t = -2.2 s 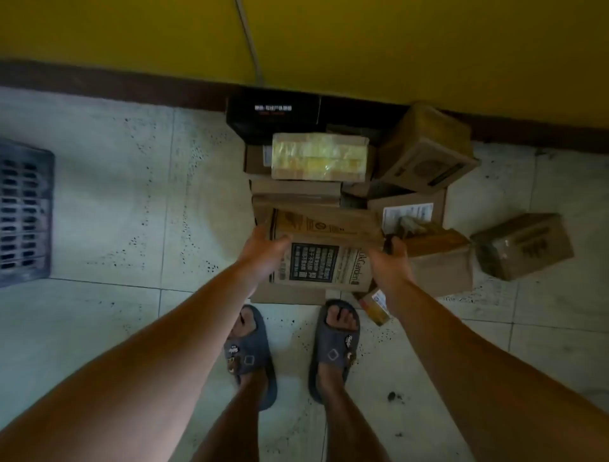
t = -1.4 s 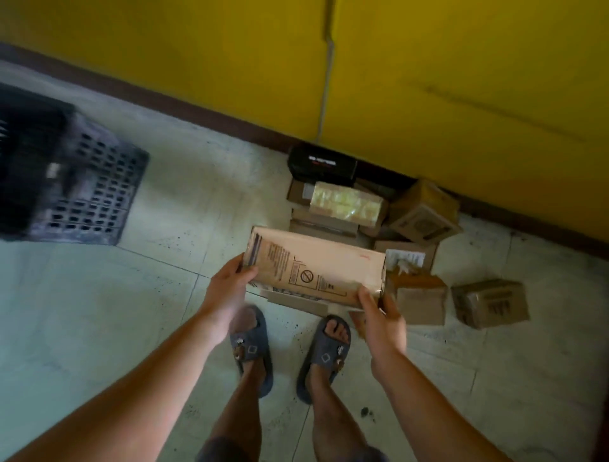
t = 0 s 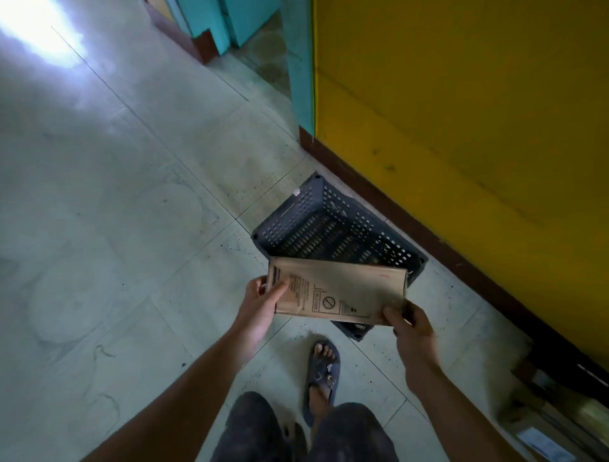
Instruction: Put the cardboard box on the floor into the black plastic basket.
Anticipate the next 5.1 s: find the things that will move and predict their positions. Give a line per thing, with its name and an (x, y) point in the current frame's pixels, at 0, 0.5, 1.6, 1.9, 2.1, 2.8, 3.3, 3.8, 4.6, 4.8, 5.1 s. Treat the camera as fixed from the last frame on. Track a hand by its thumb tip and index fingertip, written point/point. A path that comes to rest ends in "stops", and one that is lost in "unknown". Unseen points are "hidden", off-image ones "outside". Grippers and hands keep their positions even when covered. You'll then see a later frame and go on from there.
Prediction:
printed SukGarden cardboard box: (337, 291) (316, 231) (325, 239) (326, 238) (328, 241) (325, 233) stops
left hand: (291, 278)/(278, 280) (278, 206)/(282, 213) (304, 234)/(304, 235) (303, 231)/(299, 234) (302, 230)/(299, 228) (307, 236)/(310, 239) (332, 249)/(333, 252) (420, 388)/(421, 395) outside outside outside
right hand: (387, 305)/(393, 297) (352, 237)/(349, 253) (338, 256)/(341, 259) (338, 256)/(340, 260) (334, 262)/(334, 261) (328, 258)/(328, 257) (343, 272)/(341, 267) (422, 432)/(421, 422) outside outside outside

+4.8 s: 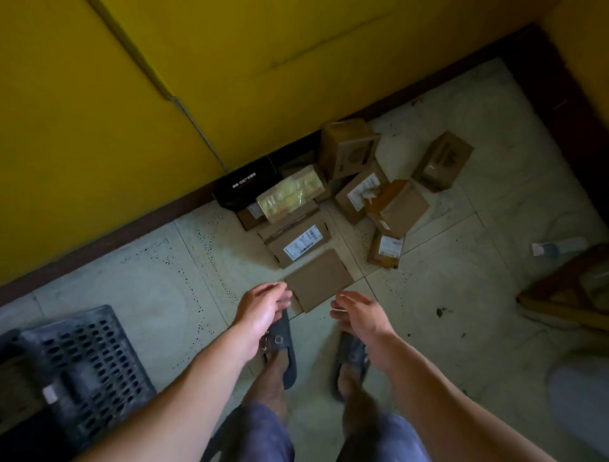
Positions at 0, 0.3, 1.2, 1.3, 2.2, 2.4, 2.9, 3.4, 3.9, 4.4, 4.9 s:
cardboard box with yellow tape patches: (291, 193) (291, 193) (298, 201) (299, 206) (236, 346) (175, 415) outside outside outside outside (37, 390)
left hand: (282, 285)/(287, 287) (288, 230)/(282, 231) (271, 196)/(268, 213) (265, 203)/(268, 221) (192, 393)/(189, 388) outside outside outside outside outside (23, 433)/(30, 421)
right hand: (338, 299)/(332, 295) (333, 229)/(331, 228) (326, 193)/(326, 196) (330, 194)/(332, 202) (283, 334)/(290, 331) (226, 392)/(234, 387) outside outside outside outside (51, 410)/(58, 401)

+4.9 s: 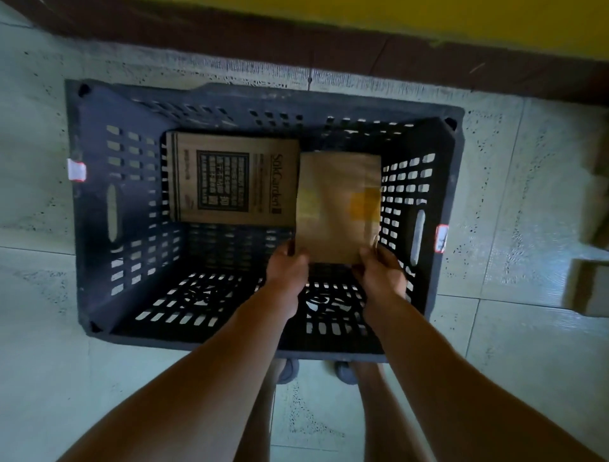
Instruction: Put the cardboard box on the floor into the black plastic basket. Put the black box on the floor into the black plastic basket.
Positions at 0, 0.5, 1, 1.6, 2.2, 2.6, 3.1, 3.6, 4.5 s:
cardboard box with yellow tape patches: (338, 207) (346, 191) stops
left hand: (311, 250)/(307, 238) (326, 239)/(329, 228) (322, 235)/(323, 234) (448, 317)/(464, 305) outside outside outside outside outside
right hand: (361, 246)/(364, 239) (358, 235)/(355, 237) (360, 246)/(355, 245) (520, 363)/(511, 359) outside outside outside outside outside

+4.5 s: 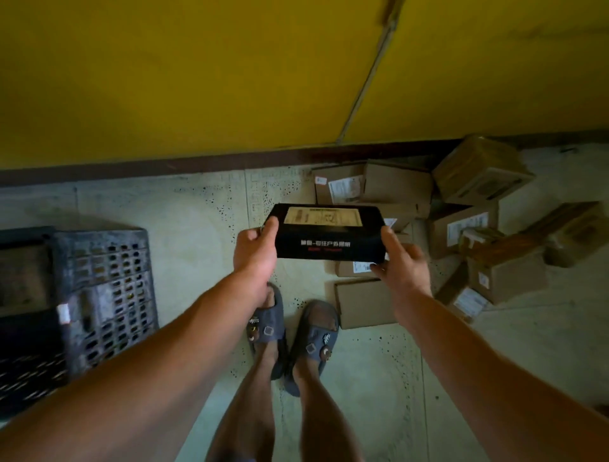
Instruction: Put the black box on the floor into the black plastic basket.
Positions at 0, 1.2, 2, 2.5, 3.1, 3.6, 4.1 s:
black box with white label: (326, 231) outside outside outside (5, 334) stops
left hand: (272, 214)/(269, 233) outside outside outside outside outside outside
right hand: (382, 228)/(383, 240) outside outside (2, 363)/(1, 361) (16, 351)/(25, 340) outside/(6, 348) outside

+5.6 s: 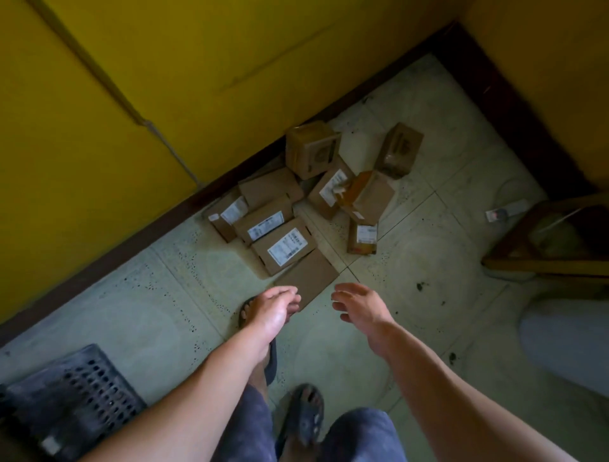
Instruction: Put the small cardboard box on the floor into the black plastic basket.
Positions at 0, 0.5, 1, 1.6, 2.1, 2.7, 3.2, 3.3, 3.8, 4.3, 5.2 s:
brown package with orange taped edge: (367, 197) (367, 197) (369, 196) (360, 231) (281, 324) outside outside outside outside outside outside
left hand: (292, 291)/(299, 289) (359, 217)/(351, 216) (375, 197)/(372, 198) (352, 223)/(346, 220) (263, 357)/(249, 343) outside outside outside outside outside outside
right hand: (338, 297)/(331, 290) (379, 224)/(379, 216) (394, 187)/(388, 182) (393, 202)/(384, 221) (303, 322)/(308, 305) outside outside outside outside outside outside

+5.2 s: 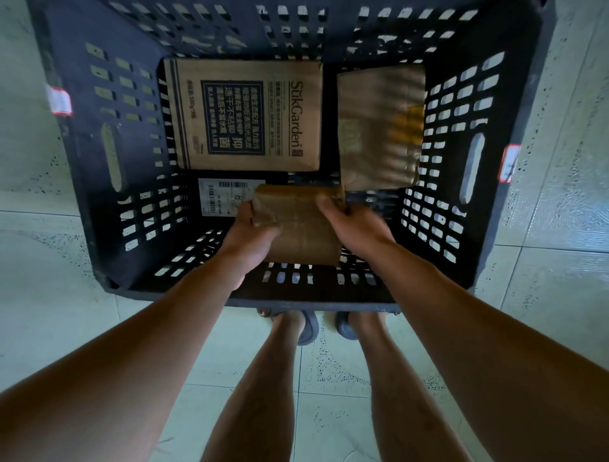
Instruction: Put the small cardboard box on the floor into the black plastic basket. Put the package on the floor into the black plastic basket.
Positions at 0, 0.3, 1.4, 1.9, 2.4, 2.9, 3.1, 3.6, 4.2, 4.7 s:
brown package with orange taped edge: (299, 224) (299, 216) (312, 212) (312, 210) (310, 213) (357, 228) (378, 216) (382, 216) (382, 226) (382, 226)
left hand: (283, 220)/(272, 204) (278, 204)/(271, 207) (285, 212)/(286, 221) (290, 213)/(288, 216) (286, 212)/(277, 224) (340, 229)/(331, 225) (350, 206)/(346, 208) (353, 219)/(349, 223) outside outside
right hand: (322, 190)/(327, 219) (323, 191)/(335, 206) (342, 201)/(348, 207) (344, 203)/(352, 207) (348, 223)/(347, 233) (380, 233)/(379, 232) (386, 238)/(399, 224) (397, 230)/(391, 223) outside outside

